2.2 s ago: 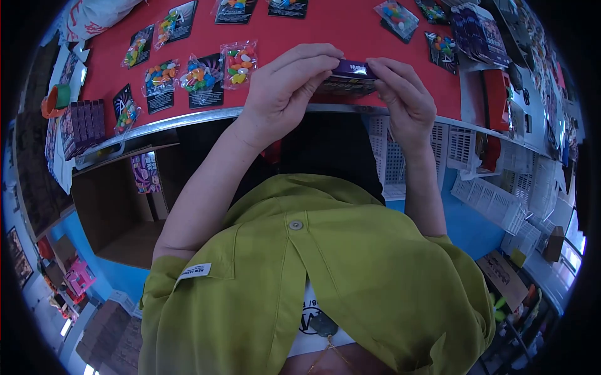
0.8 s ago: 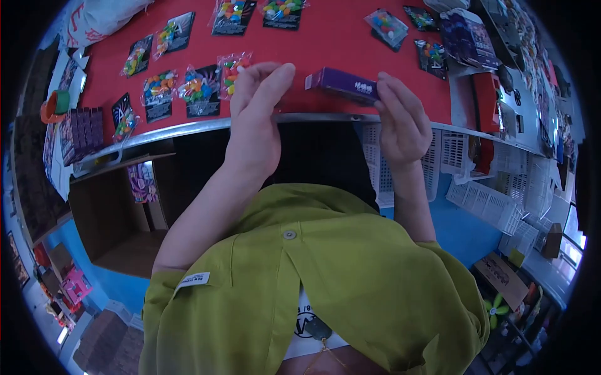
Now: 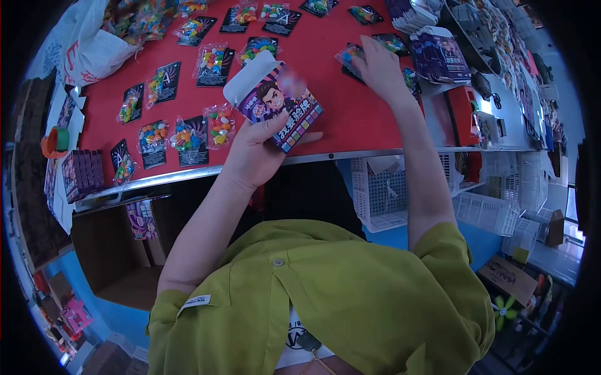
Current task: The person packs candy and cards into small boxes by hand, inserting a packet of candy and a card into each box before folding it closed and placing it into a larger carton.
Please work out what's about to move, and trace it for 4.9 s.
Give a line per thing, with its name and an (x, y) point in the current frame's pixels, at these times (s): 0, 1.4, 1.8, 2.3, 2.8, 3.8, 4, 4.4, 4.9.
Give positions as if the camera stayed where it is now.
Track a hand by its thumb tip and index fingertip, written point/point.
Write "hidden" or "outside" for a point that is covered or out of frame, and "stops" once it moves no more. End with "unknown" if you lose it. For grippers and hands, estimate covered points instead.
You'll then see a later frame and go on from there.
purple printed candy box: (279, 105) (298, 123) (277, 124) (295, 124) (290, 129) (291, 128) (291, 127) (297, 125) (215, 131)
candy packet with black card: (352, 61) (295, 108) hidden hidden hidden hidden hidden hidden hidden
left hand: (282, 104)/(290, 88) (304, 152)/(313, 111) (293, 138)/(295, 107) (280, 129)/(282, 102) (275, 128)/(286, 108) (280, 131)/(279, 113) (282, 129)/(281, 120) (282, 134)/(277, 118) (228, 153)/(194, 113)
right hand: (355, 54)/(361, 36) (310, 108)/(290, 90) (298, 142)/(282, 130) (317, 114)/(306, 94) (320, 122)/(308, 110) (311, 125)/(305, 117) (314, 129)/(306, 117) (315, 127)/(304, 114) (235, 126)/(222, 111)

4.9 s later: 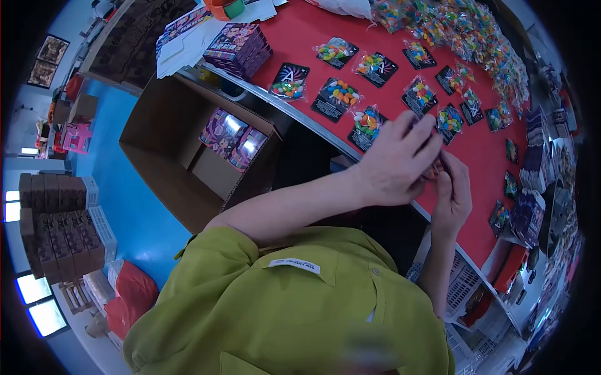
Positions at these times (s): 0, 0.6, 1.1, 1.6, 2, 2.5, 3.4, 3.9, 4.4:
purple printed candy box: (430, 157) (226, 131) (257, 102) (300, 67) (286, 70) (288, 76) stops
purple printed candy box: (531, 217) (531, 217) (531, 217) (531, 217) (531, 217) (530, 215) (432, 200) (422, 194) (419, 200)
candy packet with black card: (289, 82) (283, 81) (314, 64) (449, 192) stops
left hand: (421, 176)/(438, 138) (242, 135)/(212, 106) (269, 112)/(247, 75) (306, 72)/(303, 53) (300, 67)/(295, 54) (312, 61)/(309, 40) (448, 225)/(451, 206) (429, 191)/(428, 168) (415, 169)/(416, 166)
right hand: (445, 169)/(447, 154) (282, 92)/(297, 63) (314, 65)/(329, 46) (452, 190)/(458, 177) (493, 202)/(506, 194) (532, 222)/(531, 225) (447, 181)/(458, 169) (449, 192)/(442, 193) (444, 207)/(448, 185)

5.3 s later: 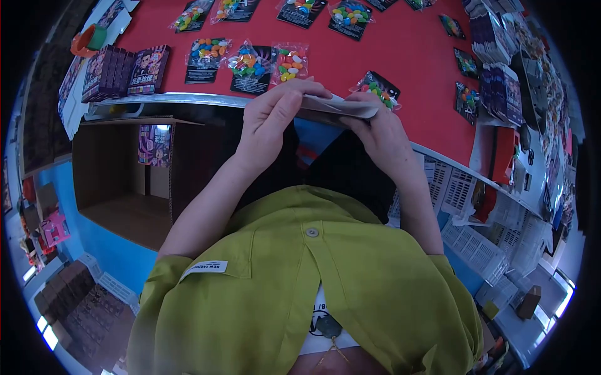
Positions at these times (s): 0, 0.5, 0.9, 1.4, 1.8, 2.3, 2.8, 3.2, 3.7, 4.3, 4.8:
purple printed candy box: (336, 107) (339, 98) (335, 99) (338, 100) (339, 101) (310, 121) (319, 98) (334, 97) (305, 79) (354, 116) (362, 88)
candy packet with black card: (377, 91) (377, 91) (377, 91) (377, 91) (377, 91) (377, 91) (374, 98) (378, 96) (379, 102) (391, 51) hidden
left hand: (294, 96)/(320, 89) (321, 86)/(336, 70) (320, 108)/(330, 80) (325, 99)/(333, 81) (314, 102)/(327, 89) (277, 74)/(328, 86) (322, 91)/(337, 82) (339, 89)/(350, 81) (311, 75)/(318, 59) (352, 132)/(369, 113) (355, 121)/(382, 71)
right hand: (344, 123)/(350, 98) (364, 96)/(359, 78) (349, 112)/(353, 95) (355, 105)/(353, 93) (352, 111)/(351, 93) (346, 151)/(353, 123) (377, 102)/(390, 86) (376, 98)/(390, 90) (379, 92)/(390, 79) (397, 35)/(397, 33) (392, 81)/(391, 61)

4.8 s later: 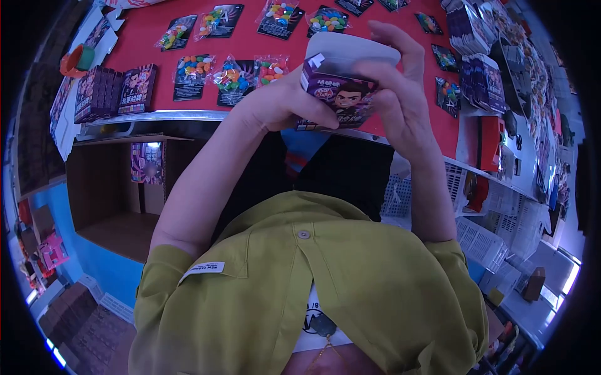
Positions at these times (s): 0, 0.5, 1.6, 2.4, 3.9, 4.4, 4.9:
purple printed candy box: (340, 94) (350, 100) (351, 109) hidden hidden hidden hidden
purple printed candy box: (484, 82) (484, 82) (484, 82) (484, 82) hidden (485, 80) (502, 74)
left hand: (336, 125)/(359, 76) (328, 84)/(345, 73) (343, 106)/(350, 95) (322, 108)/(339, 94) (146, 69)/(144, 63) (147, 67)/(144, 65) (158, 41)/(152, 21)
right hand: (367, 85)/(365, 66) (378, 93)/(380, 67) (363, 116)/(360, 97) (369, 121)/(374, 104) (477, 85)/(493, 81) (485, 88)/(487, 87) (499, 87)/(501, 89)

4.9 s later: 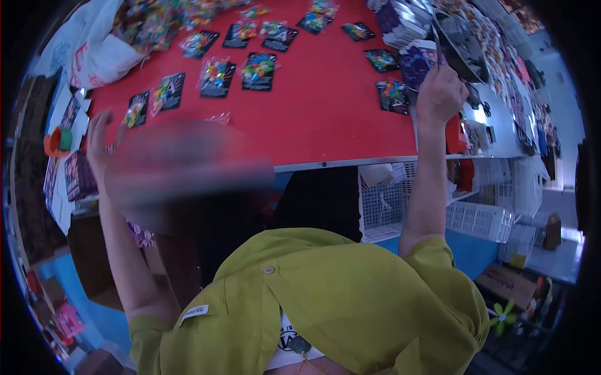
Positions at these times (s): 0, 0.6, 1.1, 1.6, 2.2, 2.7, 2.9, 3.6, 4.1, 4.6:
purple printed candy box: (438, 52) (220, 198) (248, 168) (270, 179) (277, 186) (280, 161) (278, 157) (271, 166) stops
left hand: (118, 127)/(109, 111) (244, 166)/(257, 141) (261, 144)/(251, 127) (261, 140)/(258, 137) (272, 142)/(270, 142) (255, 152)/(271, 140) (261, 137)/(274, 127) (279, 164)/(281, 142) (280, 156)/(278, 145) (269, 161)/(274, 152)
right hand: (437, 67)/(439, 68) (250, 144)/(230, 124) (277, 131)/(280, 135) (316, 133)/(305, 130) (308, 180)/(295, 159) (296, 167)/(297, 141) (302, 163)/(299, 140) (300, 157)/(291, 142) (302, 150)/(291, 141) (303, 149)/(289, 137)

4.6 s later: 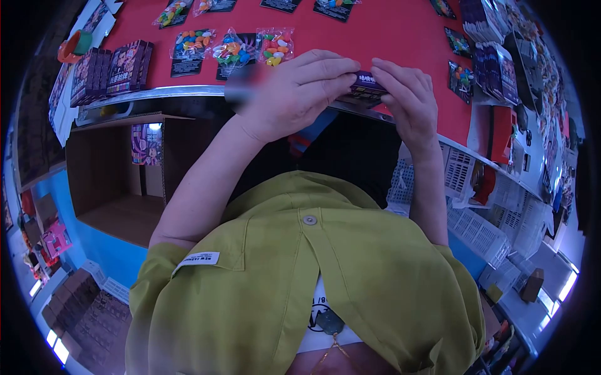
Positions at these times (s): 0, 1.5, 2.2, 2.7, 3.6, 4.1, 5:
purple printed candy box: (365, 87) (179, 95) (179, 96) (172, 96) (179, 82) (169, 89) (247, 52)
candy packet with black card: (236, 53) (237, 56) (237, 57) (237, 58) (244, 60) (238, 23) hidden
left hand: (340, 89)/(353, 80) (180, 100)/(192, 74) (177, 100)/(191, 76) (180, 99)/(187, 76) (188, 82)/(196, 67) (164, 86)/(180, 68) (262, 69)/(262, 33)
right hand: (380, 91)/(372, 70) (241, 46)/(240, 22) (241, 58)/(256, 23) (243, 59)/(263, 35) (237, 54)/(256, 27) (223, 40)/(233, 23) (263, 55)/(252, 49)

